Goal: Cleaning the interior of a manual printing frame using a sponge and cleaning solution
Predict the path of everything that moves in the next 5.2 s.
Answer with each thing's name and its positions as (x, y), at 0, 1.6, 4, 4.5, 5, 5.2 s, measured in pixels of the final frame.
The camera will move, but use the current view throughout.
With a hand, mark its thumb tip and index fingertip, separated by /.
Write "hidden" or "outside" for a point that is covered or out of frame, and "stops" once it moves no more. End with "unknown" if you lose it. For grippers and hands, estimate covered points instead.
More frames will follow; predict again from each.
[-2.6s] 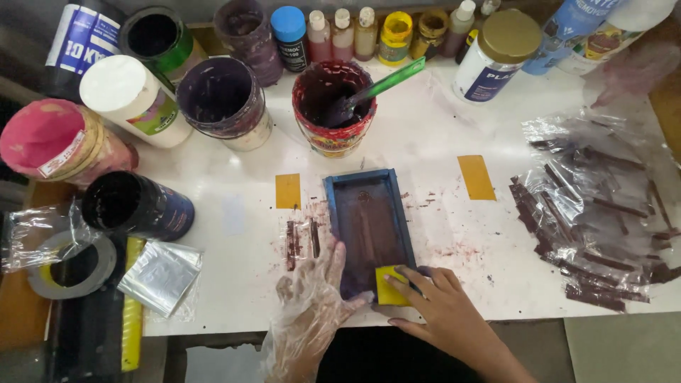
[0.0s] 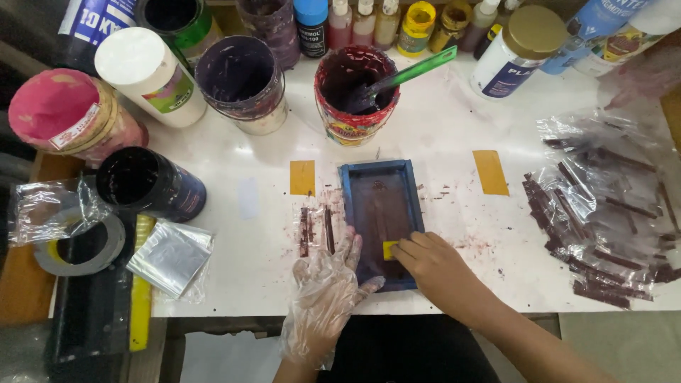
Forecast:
yellow sponge squeegee: (392, 250) (386, 255) (388, 223) (391, 278) (385, 254) (387, 263)
left hand: (295, 257)/(340, 230) (378, 284)/(355, 236) (321, 265)/(343, 235) (325, 265)/(352, 234) (322, 267)/(349, 234) (352, 276)/(353, 237)
right hand: (413, 259)/(391, 249) (409, 256)/(391, 251) (412, 226)/(396, 225) (415, 276)/(398, 272) (412, 259)/(391, 254) (416, 260)/(396, 258)

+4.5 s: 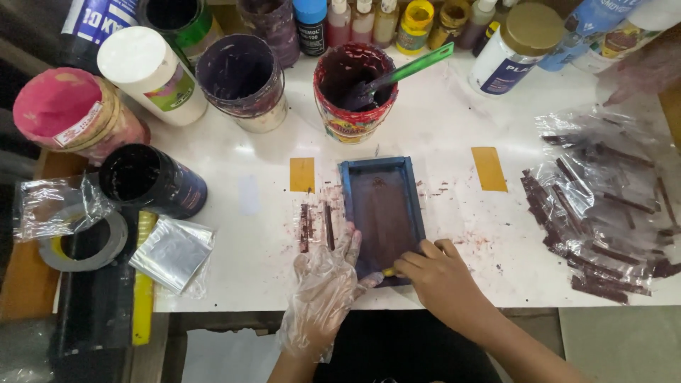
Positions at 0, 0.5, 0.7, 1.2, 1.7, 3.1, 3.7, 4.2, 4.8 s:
blue screen printing frame: (382, 219) (382, 219) (382, 219) (382, 219) (382, 219) (382, 219) (382, 222) (387, 221) (495, 192)
yellow sponge squeegee: (389, 272) (384, 249) (386, 258) (389, 247) (397, 278) (403, 273) (403, 273) (412, 272) (507, 258)
left hand: (325, 260)/(351, 230) (321, 262)/(347, 229) (351, 272)/(352, 232) (301, 256)/(344, 229) (381, 283)/(348, 239) (377, 292)/(342, 248) (377, 283)/(343, 245) (351, 286)/(330, 254) (374, 291)/(348, 251)
right hand: (413, 271)/(397, 267) (411, 254)/(390, 250) (414, 255)/(394, 253) (411, 255)/(393, 248) (407, 292)/(400, 274) (510, 258)/(456, 227) (412, 253)/(425, 237) (422, 248)/(430, 238) (524, 238)/(534, 234)

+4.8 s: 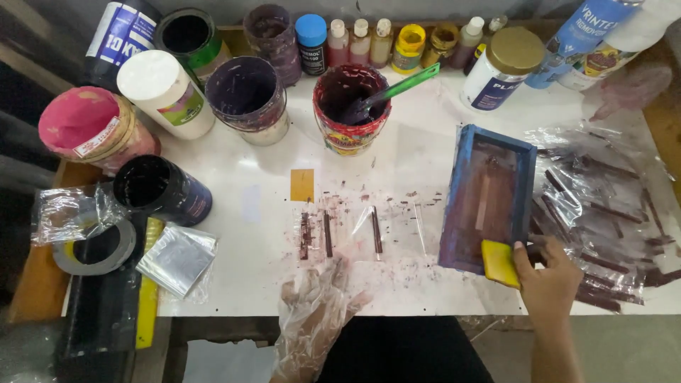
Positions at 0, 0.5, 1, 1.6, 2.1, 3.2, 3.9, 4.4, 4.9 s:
blue screen printing frame: (487, 200) (469, 211) (466, 210) (469, 209) (468, 209) (469, 213) (407, 229) (407, 233) (408, 235)
yellow sponge squeegee: (500, 263) (487, 267) (483, 267) (486, 266) (484, 267) (488, 268) (433, 275) (432, 281) (431, 283)
clear plastic sheet with dark printed stripes: (360, 232) (360, 232) (360, 232) (362, 232) (362, 231) (344, 236) (326, 235) stops
left hand: (372, 295)/(346, 255) (325, 285)/(323, 262) (283, 288)/(309, 264) (260, 261)/(295, 251) (255, 263)/(295, 258) (242, 277)/(271, 259) (387, 282)/(363, 244) (374, 310)/(372, 265) (384, 284)/(370, 249)
right hand: (517, 244)/(527, 240) (501, 249)/(512, 243) (499, 250)/(507, 244) (499, 248)/(509, 242) (498, 248)/(508, 241) (502, 250)/(513, 243) (440, 255)/(449, 250) (436, 264)/(447, 254) (436, 267)/(448, 257)

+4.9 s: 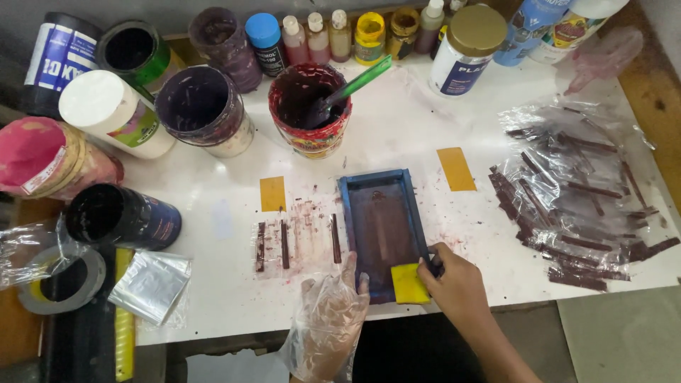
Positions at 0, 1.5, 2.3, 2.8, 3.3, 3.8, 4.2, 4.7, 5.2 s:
yellow sponge squeegee: (410, 283) (393, 227) (395, 219) (383, 210) (387, 239) (387, 243) (388, 217) (389, 229) (386, 219)
left hand: (364, 287)/(348, 252) (388, 292)/(357, 246) stops
right hand: (414, 265)/(427, 253) (405, 238)/(397, 227) (404, 223)/(399, 211) (399, 217)/(387, 213) (404, 243)/(391, 236) (410, 249)/(391, 244) (408, 223)/(394, 218) (412, 230)/(395, 226) (400, 220)/(388, 213)

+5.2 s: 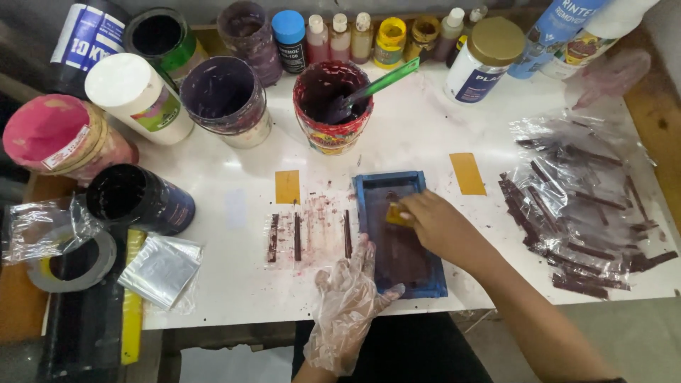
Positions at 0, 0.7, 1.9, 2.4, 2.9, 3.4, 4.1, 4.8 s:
yellow sponge squeegee: (398, 216) (395, 253) (398, 232) (399, 230) (401, 253) (399, 228) (398, 221) (400, 218)
right hand: (412, 217)/(401, 210) (417, 259)/(399, 247) (422, 239)/(401, 235) (423, 234)/(406, 227) (422, 253)/(404, 248) (415, 249)/(399, 233) (420, 232)/(401, 226) (418, 229)/(404, 225)

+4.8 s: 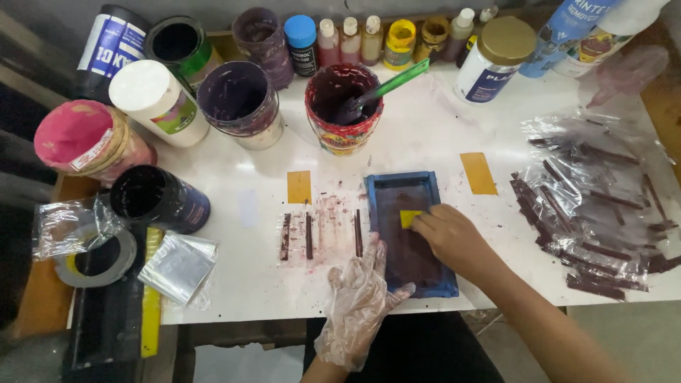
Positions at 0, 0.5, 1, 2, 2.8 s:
yellow sponge squeegee: (410, 219) (406, 223) (412, 242) (411, 249) (417, 275)
right hand: (429, 230)/(414, 227) (426, 234)/(412, 224) (427, 256)/(416, 243) (429, 263)/(424, 247) (430, 292)/(423, 273)

